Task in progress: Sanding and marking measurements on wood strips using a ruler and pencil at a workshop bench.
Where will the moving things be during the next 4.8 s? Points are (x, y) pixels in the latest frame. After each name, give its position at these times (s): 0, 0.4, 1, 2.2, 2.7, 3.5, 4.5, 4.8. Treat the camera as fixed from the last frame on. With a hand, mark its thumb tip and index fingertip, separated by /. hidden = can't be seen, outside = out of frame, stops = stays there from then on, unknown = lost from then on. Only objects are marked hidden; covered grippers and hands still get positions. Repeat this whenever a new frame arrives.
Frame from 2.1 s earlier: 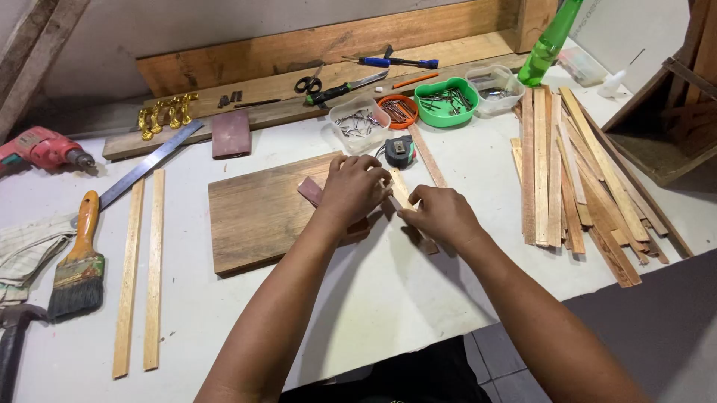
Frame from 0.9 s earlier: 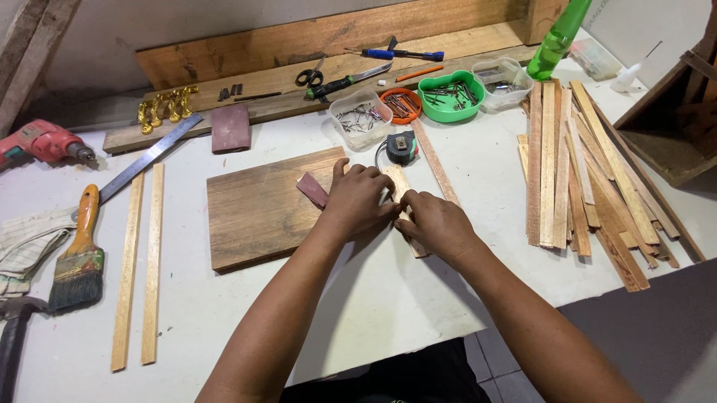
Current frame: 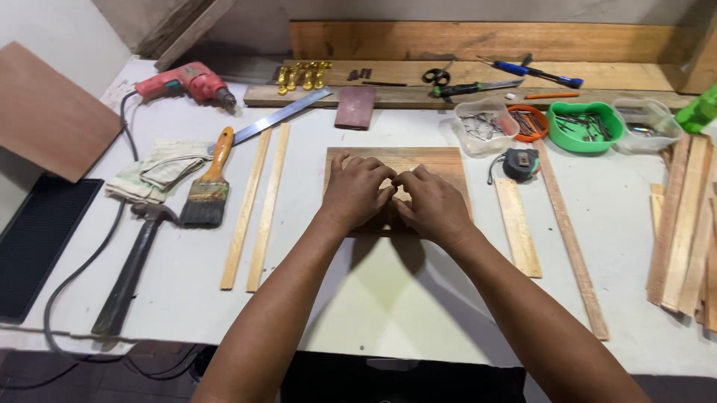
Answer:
long thin wood strip: (269, 205) (269, 205) (259, 206) (376, 194) (382, 198) stops
small folded maroon sandpaper: (422, 182) (422, 182) (422, 182) hidden hidden (387, 179) (381, 173) (383, 149)
left hand: (391, 190)/(390, 176) (289, 197)/(282, 189) (265, 210)/(258, 203) (382, 199)/(371, 184) (392, 202)/(376, 180) (389, 208)/(380, 176) (390, 214)/(374, 164) (393, 215)/(368, 161)
right hand: (396, 203)/(399, 181) (292, 207)/(292, 188) (263, 199)/(262, 195) (381, 186)/(376, 179) (393, 187)/(393, 173) (392, 197)/(387, 177) (390, 208)/(381, 171) (396, 168)/(379, 146)

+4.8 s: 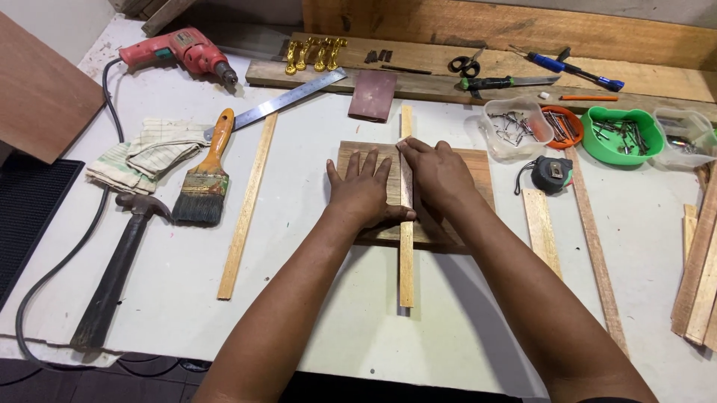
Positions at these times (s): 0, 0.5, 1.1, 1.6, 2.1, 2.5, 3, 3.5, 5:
small folded maroon sandpaper: (403, 144) (405, 188) (402, 138) (404, 197) (405, 131) (404, 181) (402, 145) (396, 190) (405, 135)
right hand: (420, 169)/(402, 143) (417, 219)/(403, 187) (416, 161)/(400, 137) (411, 236)/(401, 197) (419, 154)/(405, 132) (415, 223)/(402, 182) (419, 177)/(403, 147) (410, 225)/(391, 190) (420, 157)/(404, 135)

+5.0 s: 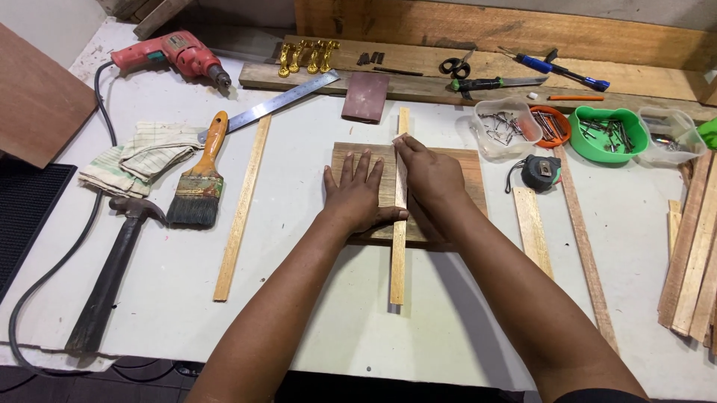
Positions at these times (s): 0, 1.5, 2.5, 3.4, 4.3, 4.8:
long thin wood strip: (400, 203) (406, 238) (406, 242) (409, 235) (396, 206) (395, 211)
small folded maroon sandpaper: (399, 140) (411, 184) (403, 182) (406, 177) (437, 180) (400, 183)
left hand: (409, 219)/(380, 161) (414, 233)/(409, 204) (413, 236)/(406, 206) (413, 230)/(408, 200) (380, 208)/(377, 196) (401, 218)/(386, 195)
right hand: (414, 161)/(398, 140) (421, 213)/(415, 185) (422, 245)/(406, 184) (423, 237)/(409, 181) (418, 217)/(419, 204) (411, 193)/(396, 174)

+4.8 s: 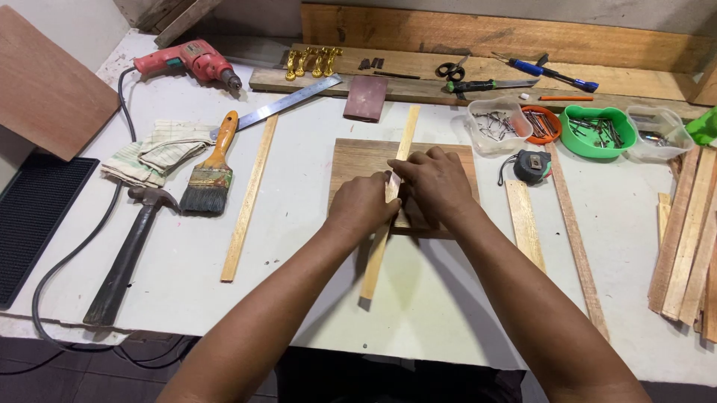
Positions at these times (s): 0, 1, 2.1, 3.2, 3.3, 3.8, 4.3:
small folded maroon sandpaper: (395, 172) (401, 169) (395, 146) (396, 149) (395, 171) (393, 129) (391, 157)
left hand: (396, 204)/(383, 184) (399, 203)/(383, 167) (402, 218)/(382, 159) stops
right hand: (406, 182)/(392, 164) (407, 179)/(409, 167) (409, 165)/(392, 145) (409, 172)/(396, 151) (404, 209)/(394, 171) (405, 148)/(394, 132) (400, 184)/(392, 157)

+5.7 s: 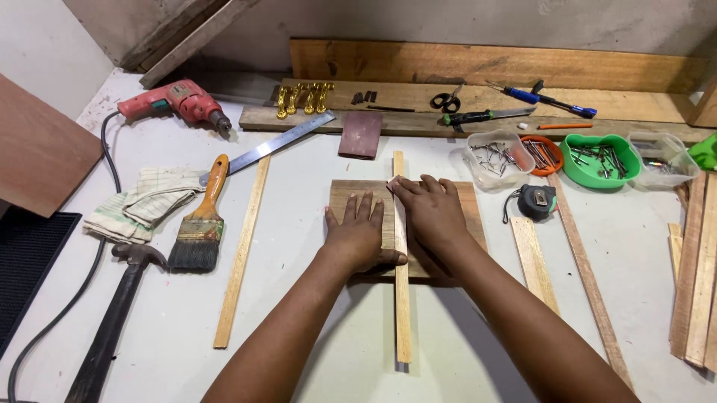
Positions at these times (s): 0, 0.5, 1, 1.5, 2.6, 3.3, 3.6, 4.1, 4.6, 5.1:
long thin wood strip: (401, 251) (405, 255) (405, 258) (399, 246) (404, 249) (404, 271) (402, 270) (403, 264) (407, 260) (397, 262)
small folded maroon sandpaper: (394, 182) (398, 205) (398, 212) (393, 156) (396, 173) (398, 218) (401, 203) (401, 170) (438, 207) (435, 211)
left hand: (406, 264)/(379, 201) (407, 268)/(385, 204) (407, 268)/(386, 202) (402, 266)/(383, 193) (399, 256)/(384, 175) (400, 276)/(389, 197) (398, 277)/(394, 198) (401, 272)/(389, 193) (417, 260)/(391, 209) (407, 243)/(393, 235)
right hand: (406, 206)/(393, 183) (411, 230)/(397, 204) (404, 250)/(398, 212) (404, 176)/(393, 159) (412, 195)/(396, 174) (412, 248)/(398, 219) (412, 231)/(401, 205) (412, 192)/(402, 170) (446, 244)/(440, 208) (434, 235)/(433, 217)

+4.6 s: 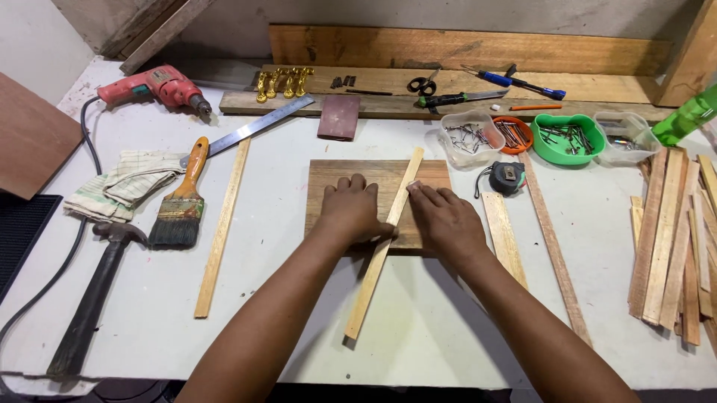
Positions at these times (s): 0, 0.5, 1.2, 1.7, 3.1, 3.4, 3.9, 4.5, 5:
small folded maroon sandpaper: (413, 186) (411, 190) (411, 196) (380, 188) (371, 202) (372, 163) stops
left hand: (394, 237)/(370, 191) (384, 221)/(371, 215) (391, 221)/(378, 198) (385, 217)/(370, 174) (375, 228)/(351, 167) (379, 227)/(358, 163) stops
right hand: (422, 222)/(416, 187) (410, 213)/(409, 197) (419, 218)/(424, 191) (396, 209)/(385, 186) (386, 235)/(373, 204) (386, 190)/(374, 170) (390, 178)/(374, 162) (386, 191)/(375, 172) (386, 181)/(373, 164)

